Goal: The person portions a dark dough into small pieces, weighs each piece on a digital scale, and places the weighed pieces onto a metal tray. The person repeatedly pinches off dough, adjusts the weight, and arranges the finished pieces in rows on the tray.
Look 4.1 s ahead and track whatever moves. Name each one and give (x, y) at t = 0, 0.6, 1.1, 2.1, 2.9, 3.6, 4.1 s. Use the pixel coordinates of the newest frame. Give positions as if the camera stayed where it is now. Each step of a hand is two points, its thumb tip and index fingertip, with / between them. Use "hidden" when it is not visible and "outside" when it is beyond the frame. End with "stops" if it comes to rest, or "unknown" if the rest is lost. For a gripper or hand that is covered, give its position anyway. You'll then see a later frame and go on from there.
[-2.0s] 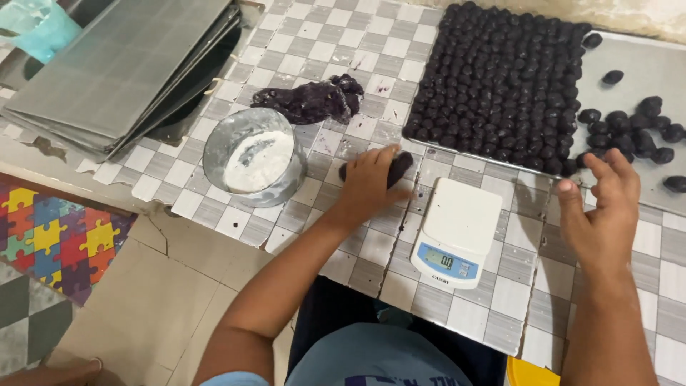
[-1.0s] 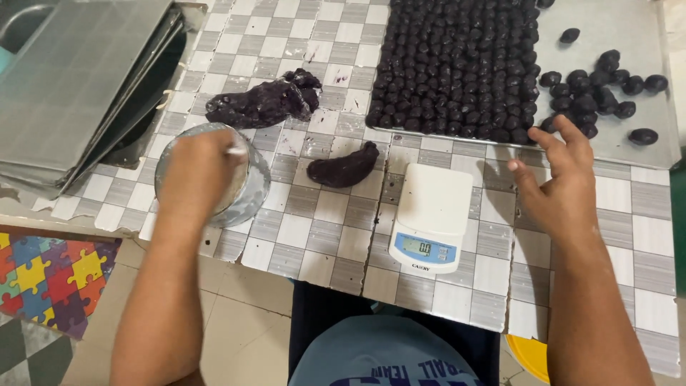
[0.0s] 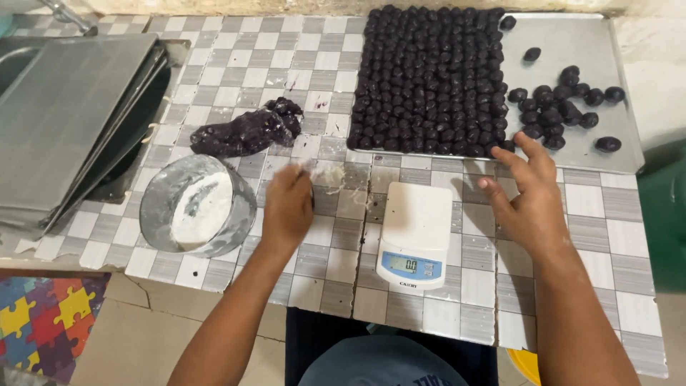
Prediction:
dark purple dough log: (307, 193) (318, 198) (320, 213) hidden (326, 189) (335, 201) (329, 203)
left hand: (303, 188)/(312, 195) (325, 179)/(312, 190) (328, 189)/(315, 208) (361, 190)/(328, 154) (374, 165)/(345, 136) (380, 206)/(361, 186) (362, 202)/(355, 204)
right hand: (485, 183)/(496, 151) (482, 181)/(492, 150) (488, 179)/(495, 153) (482, 182)/(488, 154) (497, 171)/(502, 147) (485, 175)/(493, 145) (359, 207)/(352, 192)

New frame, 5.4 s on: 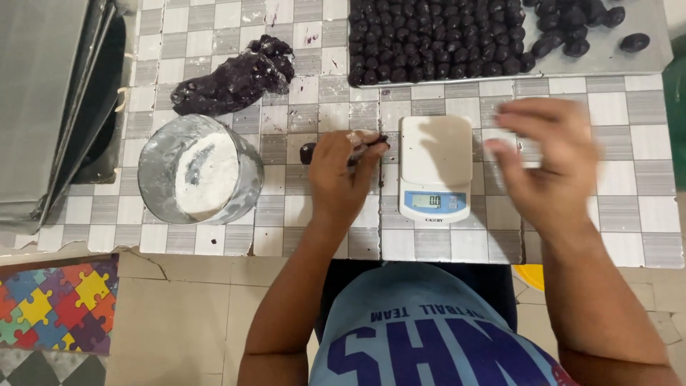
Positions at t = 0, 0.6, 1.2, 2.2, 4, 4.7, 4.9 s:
dark purple dough log: (341, 151) (340, 153) (349, 153) (349, 154) (352, 164) (348, 128) (353, 140)
left hand: (384, 147)/(377, 141) (375, 154)/(371, 146) (397, 164)/(386, 163) (367, 158)/(370, 150) (440, 181)/(439, 106) (384, 116)/(366, 90) (395, 138)/(375, 137)
right hand: (488, 146)/(496, 129) (480, 120)/(486, 102) (434, 153)/(430, 137) (464, 127)/(460, 114) (436, 204)/(428, 194) (549, 65)/(598, 23) (527, 75)/(559, 37)

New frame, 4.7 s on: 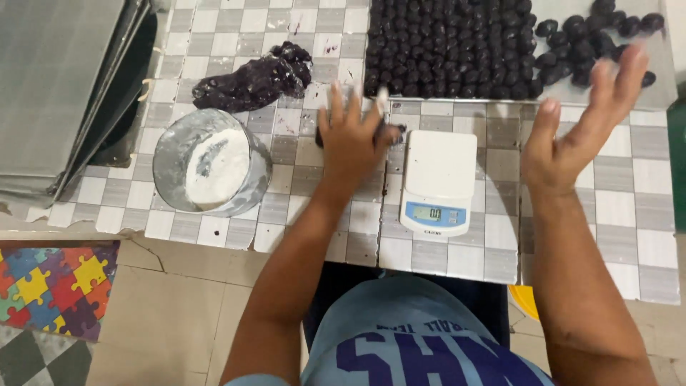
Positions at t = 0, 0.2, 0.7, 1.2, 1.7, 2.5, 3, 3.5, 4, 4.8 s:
dark purple dough log: (359, 135) (363, 147) (345, 157) (349, 120) (344, 182) (351, 179) (354, 166) (367, 172) (362, 161) (355, 146)
left hand: (395, 127)/(380, 101) (404, 149)/(384, 146) (395, 162)/(369, 154) (359, 116)/(350, 132) (360, 197)/(359, 173) (372, 186)/(359, 189) (374, 154)/(357, 160) (374, 165)/(370, 154) (398, 184)/(376, 150) (370, 85)/(335, 58)
right hand: (556, 91)/(604, 56) (535, 100)/(567, 66) (534, 105)/(556, 75) (525, 119)/(542, 91) (534, 126)/(552, 100) (481, 143)/(491, 116) (491, 145)/(504, 118) (494, 148)/(503, 121) (497, 154)/(502, 127) (559, 137)/(618, 98)

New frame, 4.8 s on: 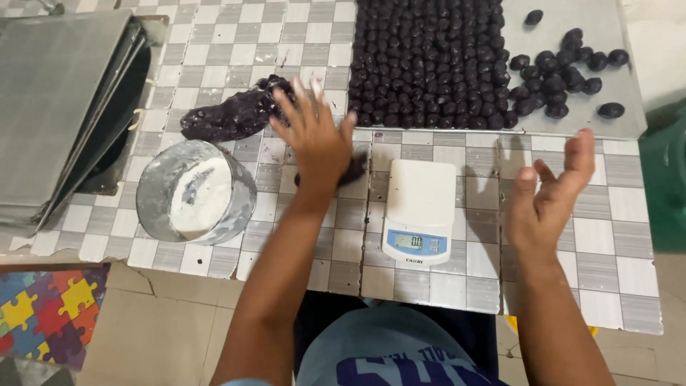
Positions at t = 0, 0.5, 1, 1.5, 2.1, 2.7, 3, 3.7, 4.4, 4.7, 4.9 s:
dark purple dough log: (338, 173) (337, 151) (336, 161) (335, 195) (329, 200) (328, 201) (326, 199) (328, 195) (325, 202) stops
small dark dough piece: hidden hidden hidden hidden (416, 179) (406, 187) (406, 187) (406, 187) (394, 189) (437, 188) (477, 174)
small dark dough piece: hidden hidden hidden hidden hidden hidden (401, 169) (422, 193) (412, 172) stops
left hand: (351, 115)/(317, 89) (343, 86)/(312, 65) (365, 125)/(327, 99) (375, 209)/(354, 190) (364, 205)/(349, 199) (354, 207)/(342, 196) (359, 206)/(345, 195) (351, 195)/(340, 194) (395, 195)/(382, 192) (425, 196)/(404, 190) (370, 186)/(373, 174)
right hand: (528, 170)/(582, 134) (514, 179)/(569, 138) (493, 184)/(538, 139) (392, 203)/(390, 163) (411, 184)/(398, 175) (344, 211)/(341, 192) (402, 178)/(391, 171) (411, 206)/(416, 174) (405, 189)/(394, 171) (442, 185)/(436, 170) (476, 180)/(466, 163)

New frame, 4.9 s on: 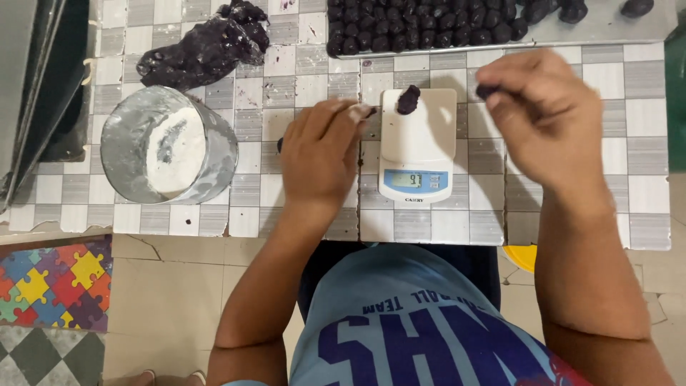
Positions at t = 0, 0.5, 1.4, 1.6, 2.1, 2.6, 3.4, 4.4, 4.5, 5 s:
dark purple dough log: (283, 145) (283, 145) (283, 145) (283, 145) (283, 145) (283, 145) (304, 112) (303, 147) stops
small dark dough piece: (487, 91) (423, 152) (423, 152) (423, 152) (423, 152) hidden hidden hidden hidden hidden
small dark dough piece: (408, 100) (403, 115) hidden hidden hidden hidden hidden hidden hidden hidden
small dark dough piece: hidden hidden hidden hidden hidden hidden hidden (421, 102) (431, 101) (408, 126)
left hand: (362, 122)/(365, 107) (333, 140)/(315, 130) (348, 115)/(438, 103) (362, 117)/(451, 71) (309, 143)/(304, 78) (361, 182)/(414, 130) (355, 90)/(305, 39) (341, 155)/(328, 150) (342, 154)/(330, 143) (334, 154)/(318, 126)
right hand: (485, 100)/(474, 80) (403, 107)/(392, 100) (361, 207)/(385, 94) (395, 229)/(376, 181) (461, 82)/(487, 24) (396, 196)/(407, 127) (651, 43)/(661, 27) (416, 108)/(398, 92) (445, 116)/(415, 89) (328, 149)/(318, 143)

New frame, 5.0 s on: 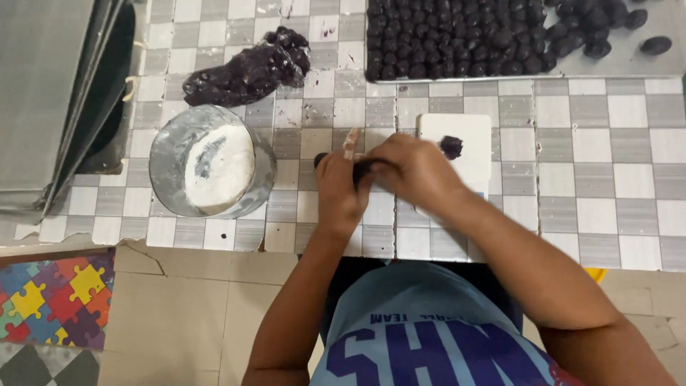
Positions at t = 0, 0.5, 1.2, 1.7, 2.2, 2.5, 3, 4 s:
small dark dough piece: (451, 147) (451, 147) (453, 165) (522, 162) hidden hidden hidden hidden
small dark dough piece: hidden (529, 110) (505, 150) (491, 146) (484, 144) (476, 144) (445, 143) (445, 143)
left hand: (373, 171)/(359, 144) (408, 172)/(402, 145) (442, 86)/(430, 43) (494, 112)/(529, 66) (477, 146)/(468, 138) (465, 146)/(447, 145) (369, 179)/(357, 160) (350, 175)/(339, 173)
right hand: (374, 166)/(365, 161) (518, 117)/(514, 94) (444, 171)/(463, 92) (628, 122)/(638, 14) (534, 107)/(563, 34) (459, 150)/(458, 135) (379, 189)/(366, 154) (385, 166)/(372, 158)

